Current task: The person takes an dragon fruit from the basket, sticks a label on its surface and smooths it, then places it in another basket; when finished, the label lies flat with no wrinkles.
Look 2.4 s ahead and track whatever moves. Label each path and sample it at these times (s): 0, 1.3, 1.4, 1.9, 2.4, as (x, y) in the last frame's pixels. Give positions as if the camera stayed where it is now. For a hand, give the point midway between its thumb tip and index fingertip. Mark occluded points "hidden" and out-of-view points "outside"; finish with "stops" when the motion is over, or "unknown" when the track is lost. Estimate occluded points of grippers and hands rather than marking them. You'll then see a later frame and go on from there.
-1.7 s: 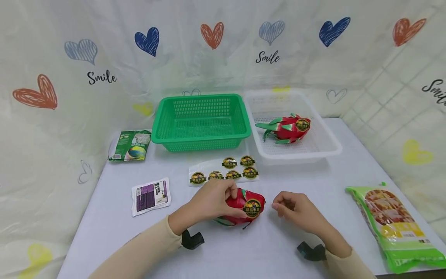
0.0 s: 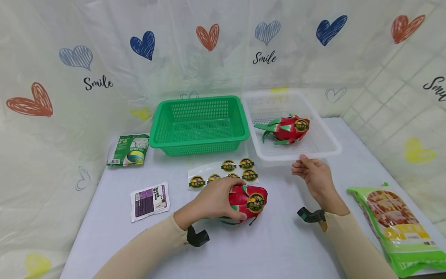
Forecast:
red dragon fruit with label: (245, 203) (299, 131) (301, 131) (293, 144) (293, 146)
left hand: (253, 200) (306, 128) (309, 128) (305, 140) (306, 145)

